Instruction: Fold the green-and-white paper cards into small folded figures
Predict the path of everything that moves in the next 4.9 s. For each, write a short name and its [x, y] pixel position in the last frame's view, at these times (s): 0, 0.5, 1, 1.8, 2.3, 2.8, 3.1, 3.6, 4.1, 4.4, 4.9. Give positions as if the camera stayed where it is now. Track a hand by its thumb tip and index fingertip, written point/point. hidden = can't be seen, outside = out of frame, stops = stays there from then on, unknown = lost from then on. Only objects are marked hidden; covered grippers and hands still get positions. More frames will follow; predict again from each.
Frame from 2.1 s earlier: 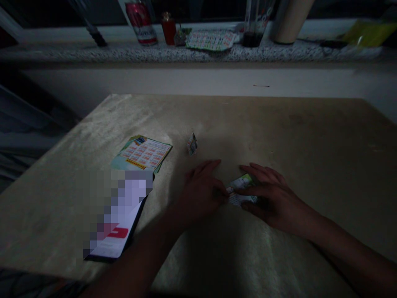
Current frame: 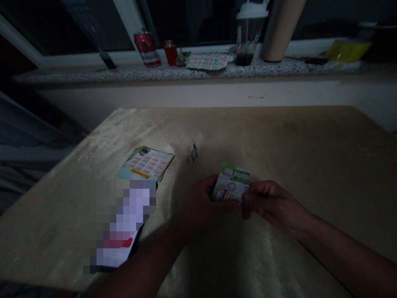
green-and-white paper card: [231, 184] [234, 183] [241, 176] [242, 178] [240, 183] [239, 185] [242, 186] [240, 190] [252, 188] [250, 214] [246, 209]
left hand: [240, 205]/[232, 187] [242, 208]/[228, 188] [241, 202]/[229, 183] [241, 205]/[232, 183] [242, 206]/[234, 190] [241, 201]/[239, 193] [239, 197]/[238, 190] [236, 197]/[229, 200] [228, 191]/[221, 170] [235, 213]/[247, 198] [235, 208]/[251, 201]
right hand: [244, 199]/[244, 205] [247, 194]/[245, 201] [256, 189]/[254, 195] [255, 188]/[255, 197] [249, 193]/[252, 205] [248, 196]/[252, 208] [249, 196]/[253, 208] [249, 197]/[253, 209] [266, 193]/[260, 193] [270, 208]/[257, 199] [268, 201]/[258, 202]

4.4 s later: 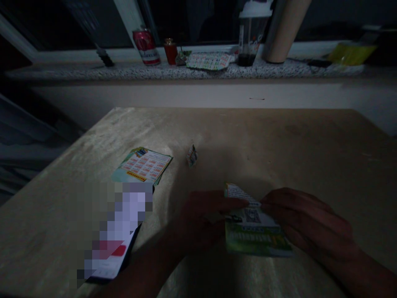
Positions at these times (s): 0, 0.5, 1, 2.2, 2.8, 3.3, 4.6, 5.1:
green-and-white paper card: [251, 223] [247, 218] [244, 201] [244, 188] [245, 188] [243, 186] [247, 191] [247, 194]
left hand: [236, 222]/[248, 207] [236, 218]/[253, 211] [239, 210]/[247, 206] [233, 196]/[218, 203] [233, 194]/[220, 201] [231, 192]/[218, 199] [245, 204]/[224, 186] [244, 208]/[216, 190]
right hand: [272, 218]/[260, 209] [271, 209]/[261, 210] [261, 212]/[262, 212] [256, 197]/[260, 209] [258, 197]/[260, 208] [251, 198]/[252, 203] [242, 208]/[247, 213] [245, 208]/[248, 220]

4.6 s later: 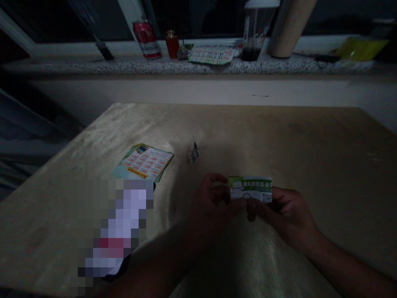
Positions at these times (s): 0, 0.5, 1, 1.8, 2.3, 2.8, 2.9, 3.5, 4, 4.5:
green-and-white paper card: [250, 190] [250, 192] [252, 195] [248, 191] [246, 200] [240, 199] [242, 194] [237, 205] stops
left hand: [247, 203]/[226, 184] [247, 207]/[218, 189] [245, 207]/[217, 191] [242, 204]/[220, 186] [234, 200]/[244, 200] [234, 204]/[244, 206] [235, 203]/[244, 206] [230, 211]/[236, 215] [231, 216]/[241, 213] [232, 219]/[240, 219]
right hand: [245, 207]/[249, 212] [248, 207]/[251, 219] [250, 208]/[251, 218] [252, 205]/[252, 215] [256, 203]/[245, 202] [254, 199]/[248, 203] [254, 196]/[251, 205] [247, 204]/[240, 195] [250, 211]/[239, 199] [250, 211]/[239, 199]

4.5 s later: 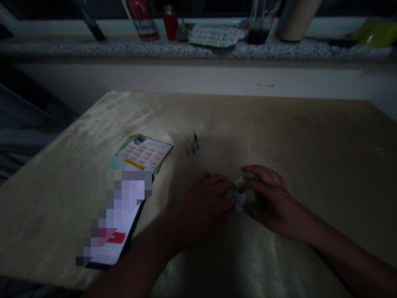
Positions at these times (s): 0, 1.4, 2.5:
left hand: [233, 212]/[241, 212] [228, 195]/[225, 199] [227, 195]/[227, 197]

